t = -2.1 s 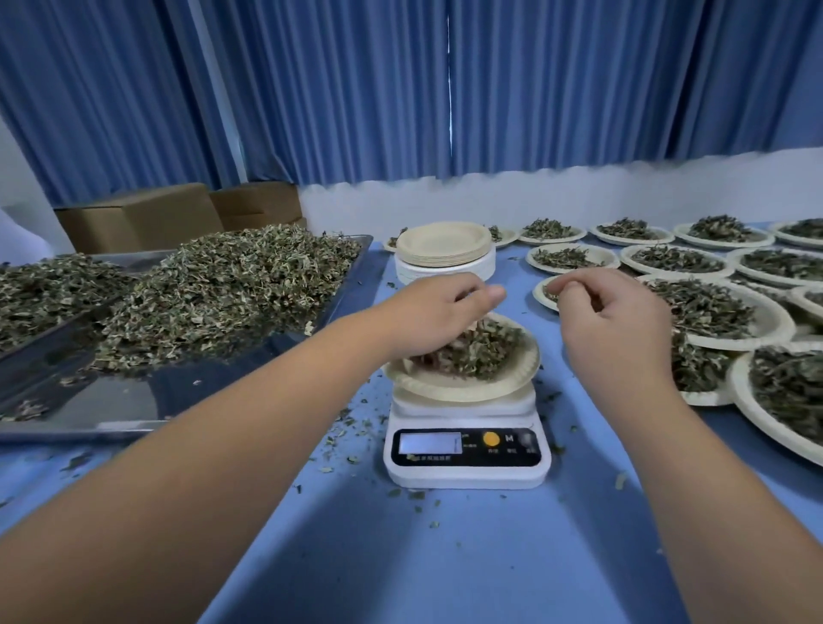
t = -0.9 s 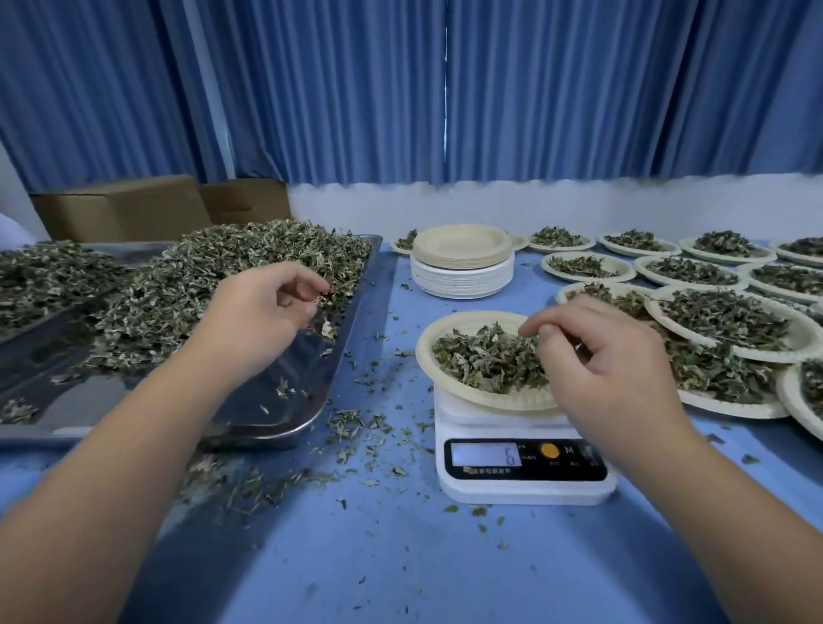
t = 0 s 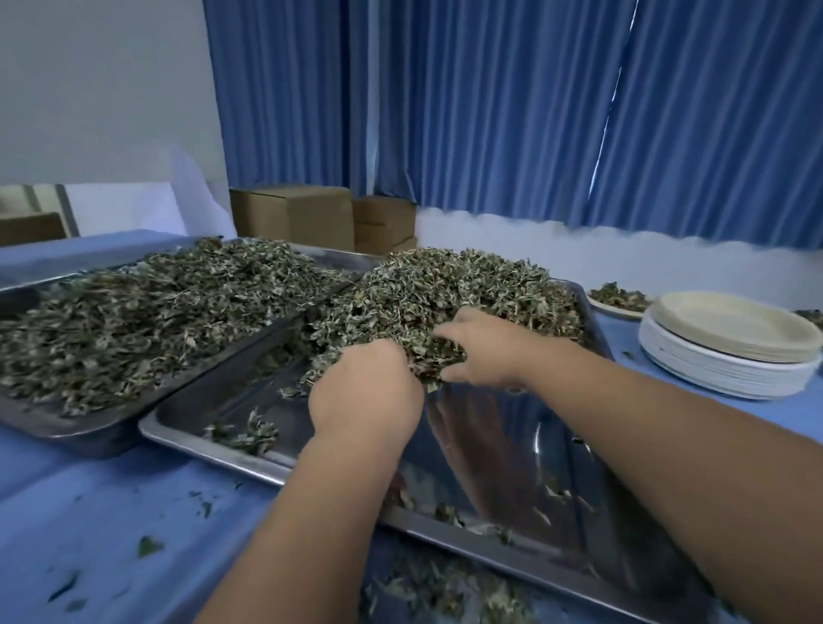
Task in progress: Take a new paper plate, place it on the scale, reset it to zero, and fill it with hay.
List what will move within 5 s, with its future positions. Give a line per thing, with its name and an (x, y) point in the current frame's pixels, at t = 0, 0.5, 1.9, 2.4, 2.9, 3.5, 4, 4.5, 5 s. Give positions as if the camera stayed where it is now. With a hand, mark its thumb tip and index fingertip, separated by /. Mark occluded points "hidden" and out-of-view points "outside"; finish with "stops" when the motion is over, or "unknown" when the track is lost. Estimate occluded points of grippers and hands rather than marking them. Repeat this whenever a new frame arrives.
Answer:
handful of hay: hidden hidden (706, 358) outside hidden hidden hidden hidden hidden
left hand: (387, 369)/(395, 390) (380, 374)/(390, 385) (518, 386)/(570, 432) (695, 409)/(758, 456) (655, 429)/(703, 471) (659, 443)/(707, 487) (672, 447)/(702, 485) (604, 401)/(615, 408) (608, 374)/(620, 385)
right hand: (438, 369)/(432, 328) (405, 371)/(400, 359) (665, 335)/(674, 345) outside outside outside outside (700, 309)/(728, 364) outside

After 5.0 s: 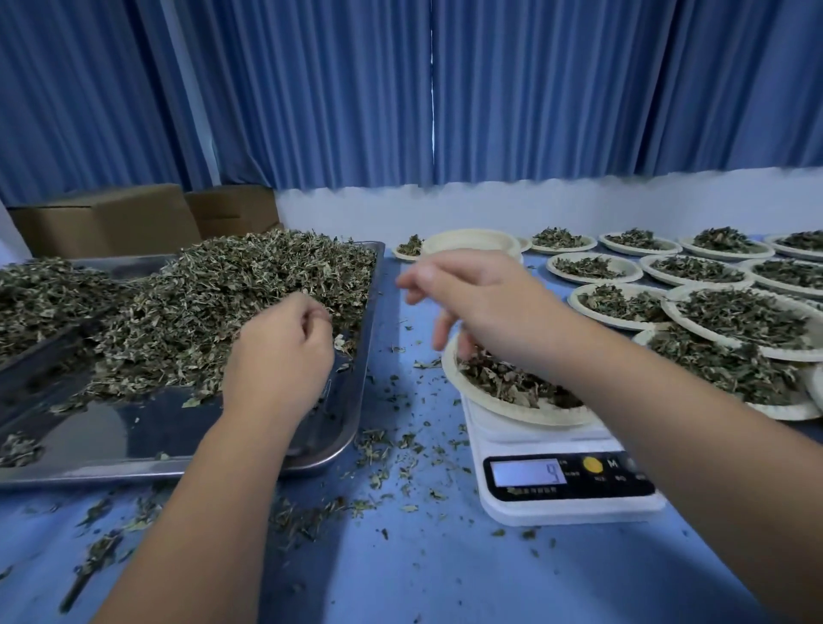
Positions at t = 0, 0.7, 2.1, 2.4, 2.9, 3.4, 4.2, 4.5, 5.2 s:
small clump of hay: hidden hidden (552, 304) (546, 303) (529, 276) (547, 295) (438, 290) (394, 318) (395, 323)
left hand: (311, 311)/(329, 317) (464, 328)/(482, 317) (554, 307)/(554, 295) (516, 290)/(547, 286) (479, 277)/(527, 257) (518, 293)/(554, 280) (417, 287)/(432, 277) (373, 309)/(388, 297) (378, 315)/(390, 305)
right hand: (417, 268)/(394, 283) (633, 287)/(633, 326) (627, 322)/(628, 340) (625, 321)/(630, 337) (636, 314)/(617, 319) (625, 320)/(610, 320) (624, 322)/(614, 325) (624, 325)/(622, 326) (618, 333)/(630, 334)

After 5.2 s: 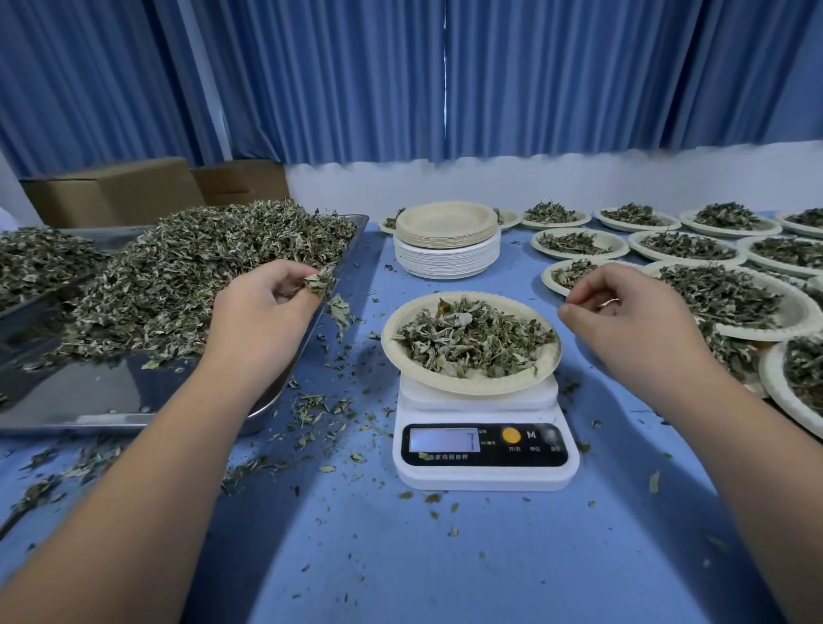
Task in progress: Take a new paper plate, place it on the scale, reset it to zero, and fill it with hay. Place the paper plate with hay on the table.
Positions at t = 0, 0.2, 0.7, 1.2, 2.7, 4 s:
paper plate with hay: (471, 342) (471, 342) (471, 342) (468, 345) hidden outside
small clump of hay: (327, 291) (320, 290) (261, 298) (251, 360) hidden hidden
left hand: (315, 284)/(326, 273) (306, 280)/(315, 270) (268, 293)/(276, 274) (384, 312)/(364, 305) outside outside
right hand: (560, 306)/(567, 306) (562, 296)/(569, 306) (570, 304)/(567, 312) (544, 317)/(541, 340) unknown

